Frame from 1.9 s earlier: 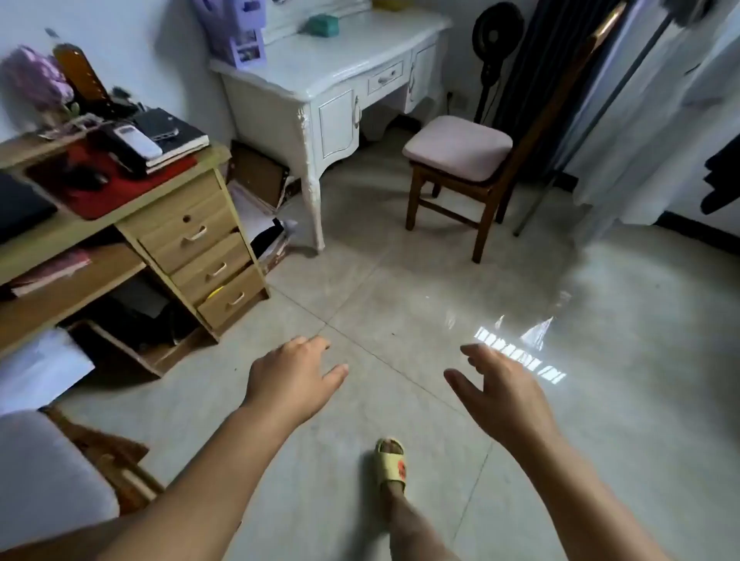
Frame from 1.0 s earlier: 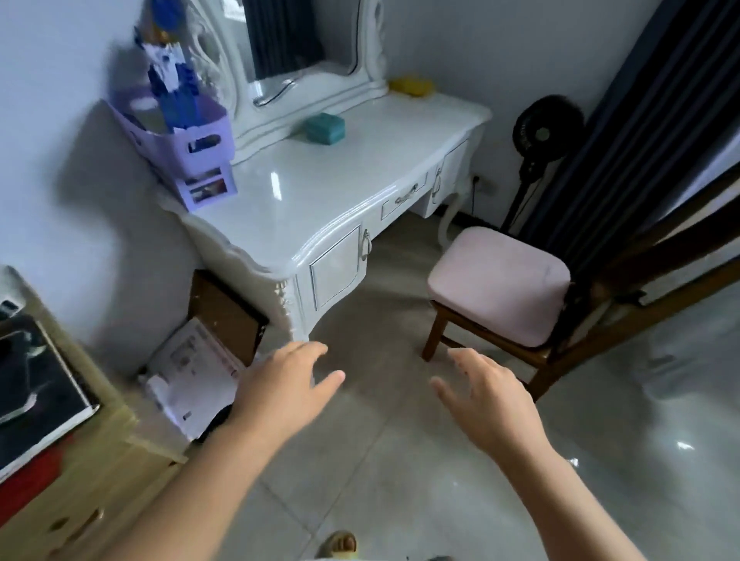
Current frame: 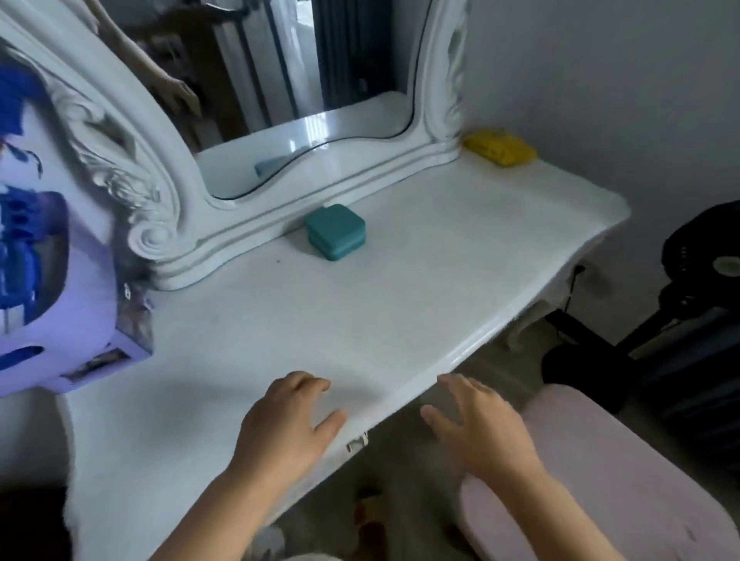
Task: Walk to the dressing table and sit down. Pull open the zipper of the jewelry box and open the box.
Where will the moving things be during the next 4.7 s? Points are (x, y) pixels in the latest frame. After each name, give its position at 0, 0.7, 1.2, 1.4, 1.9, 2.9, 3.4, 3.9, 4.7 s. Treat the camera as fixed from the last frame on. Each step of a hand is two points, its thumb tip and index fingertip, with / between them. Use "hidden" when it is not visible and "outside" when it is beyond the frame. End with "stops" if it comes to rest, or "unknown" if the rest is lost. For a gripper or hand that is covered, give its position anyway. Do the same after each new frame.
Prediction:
teal jewelry box: (335, 231) (335, 231) (335, 231) (335, 231) (335, 231) (343, 228) (415, 255) (423, 263) (423, 259)
left hand: (346, 403)/(333, 373) (368, 273)/(348, 261) (428, 276)/(404, 267) (421, 288)/(402, 278) (416, 287)/(405, 281) (368, 225)/(326, 220) (450, 261)/(400, 243) (384, 270)/(402, 247) (384, 260)/(385, 253)
right hand: (420, 399)/(435, 365) (394, 252)/(393, 237) (442, 255)/(428, 242) (445, 271)/(433, 256) (446, 267)/(444, 261) (428, 244)/(427, 241) (449, 283)/(423, 225) (452, 280)/(430, 231) (452, 279)/(421, 232)

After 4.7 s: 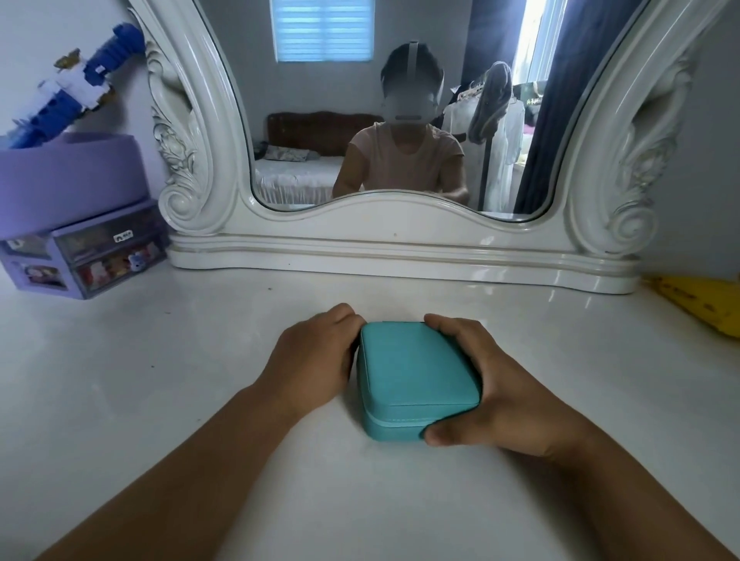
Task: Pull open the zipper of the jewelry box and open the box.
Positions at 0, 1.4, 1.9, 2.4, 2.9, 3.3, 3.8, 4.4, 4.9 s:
teal jewelry box: (416, 379) (442, 333) (412, 345) (375, 320) (376, 318) (391, 377) (391, 383) (396, 389) (405, 372)
left hand: (346, 339)/(361, 334) (385, 367)/(388, 375) (384, 320)/(381, 288) (359, 296)/(340, 287) (357, 298)/(340, 284) (373, 354)/(391, 313) (380, 345)/(394, 323) (380, 438)/(380, 298) (379, 359)/(354, 329)
right hand: (428, 447)/(419, 321) (422, 386)/(475, 286) (399, 417)/(430, 288) (393, 373)/(421, 356) (427, 353)/(425, 358) (459, 335)/(462, 343) (414, 402)/(413, 328) (413, 406)/(416, 317) (459, 305)/(454, 328)

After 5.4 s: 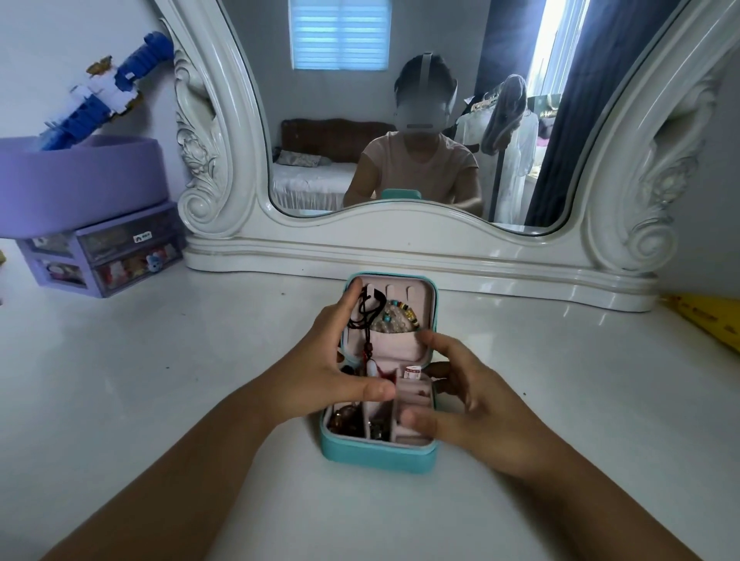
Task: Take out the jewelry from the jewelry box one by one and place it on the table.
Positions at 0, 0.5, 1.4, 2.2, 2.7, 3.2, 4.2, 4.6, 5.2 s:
teal jewelry box: (383, 376) (364, 383) stops
black bead bracelet: (327, 391) (327, 391) (327, 391) (327, 391) (327, 391) (327, 391) (357, 357) (453, 373) (444, 411)
black cord necklace with white pendant: (368, 327) (368, 327) (342, 333) (340, 330) (333, 329) (324, 332) (337, 314) stops
left hand: (396, 387)/(363, 274) (362, 326)/(352, 273) (345, 308)/(333, 301) (358, 343)/(345, 295) (355, 372)/(360, 361) (344, 349)/(343, 336) (358, 344)/(369, 316) (351, 333)/(357, 329) (331, 306)/(316, 295)
right hand: (398, 421)/(412, 336) (370, 442)/(383, 327) (376, 436)/(384, 353) (378, 439)/(378, 361) (381, 433)/(370, 378) (374, 392)/(373, 375) (370, 323)/(362, 337) (451, 340)/(443, 357) (419, 353)/(421, 357)

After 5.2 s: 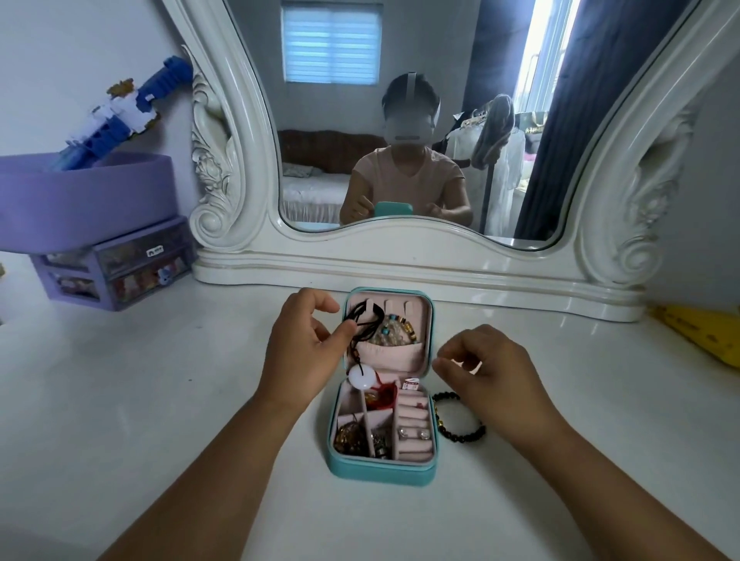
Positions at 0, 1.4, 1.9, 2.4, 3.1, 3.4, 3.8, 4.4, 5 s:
red cord with gold charm: (380, 396) (456, 353) (530, 413) (512, 414) stops
small silver earring: (405, 433) (405, 433) (405, 433) (405, 433) (446, 430) (464, 428) (490, 427) (561, 436) (552, 453)
small silver earring: (424, 434) (424, 434) (424, 434) (424, 434) (492, 428) (520, 426) (557, 422) (580, 437) (585, 455)
left hand: (351, 319)/(338, 309) (440, 391)/(454, 381) (415, 379)/(432, 377) (415, 403)/(419, 396) (415, 445)/(393, 438) (413, 426)/(409, 423) (499, 431)/(491, 421) (561, 443)/(565, 436) (515, 392)/(532, 385)
right hand: (435, 363)/(439, 366) (473, 301)/(459, 293) (530, 359)/(518, 361) (500, 366)/(497, 359) (422, 427)/(446, 439) (423, 432)/(427, 431) (550, 422)/(558, 428) (578, 445)/(581, 440) (604, 428)/(590, 416)

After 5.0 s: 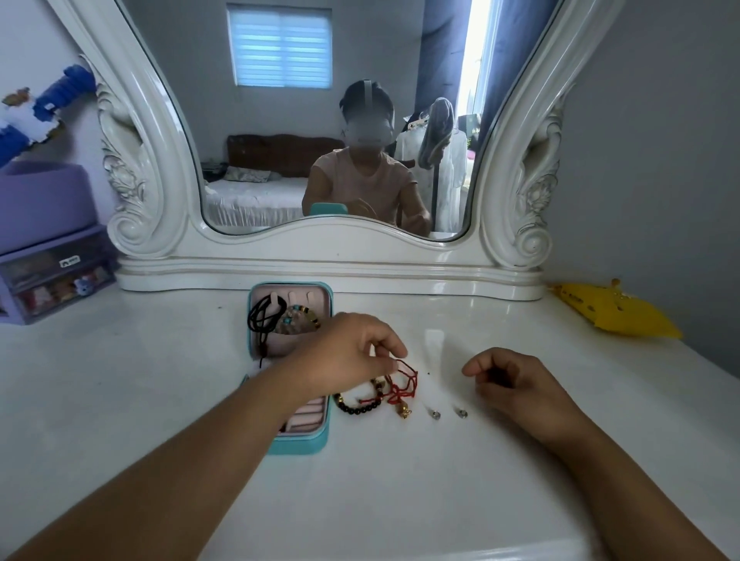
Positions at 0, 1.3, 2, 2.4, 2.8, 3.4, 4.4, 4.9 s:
thin dark cord necklace with gold pendant: hidden hidden (266, 361) (292, 328) (403, 334) (447, 359) (453, 358) (453, 358)
left hand: (399, 364)/(410, 356) (244, 372)/(253, 375) (254, 397)/(265, 398) (303, 370)/(312, 355) (388, 375)/(385, 364) (453, 368)/(450, 376) (251, 420)/(265, 416) (257, 412)/(266, 410)
right hand: (480, 389)/(464, 379) (238, 409)/(250, 394) (270, 312)/(265, 326) (301, 284)/(292, 296) (435, 279)/(433, 282) (470, 363)/(450, 329) (321, 391)/(307, 385) (288, 406)/(267, 406)

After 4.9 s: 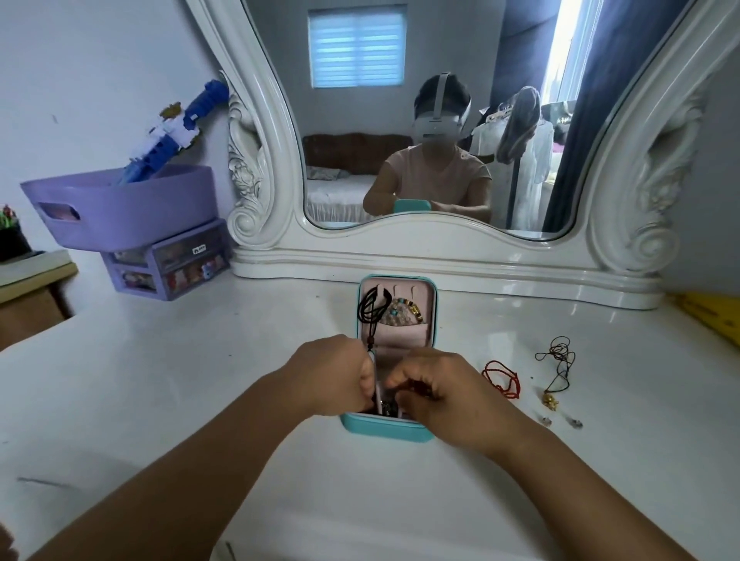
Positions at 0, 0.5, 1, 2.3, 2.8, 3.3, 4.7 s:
thin gold chain: hidden (391, 353) (484, 304) (646, 387) (639, 378) (627, 364) (627, 364)
silver chain: (390, 406) (390, 406) (390, 406) (390, 406) (390, 406) hidden (460, 296)
left hand: (366, 395)/(374, 394) (396, 325)/(405, 326) (452, 292)/(461, 301) (632, 414)/(628, 415) (477, 340)/(482, 341) (391, 400)/(396, 404) (425, 263)/(429, 271)
right hand: (399, 392)/(381, 391) (406, 344)/(394, 306) (484, 322)/(479, 326) (640, 375)/(598, 350) (579, 359)/(577, 359) (414, 389)/(397, 387) (487, 335)/(479, 335)

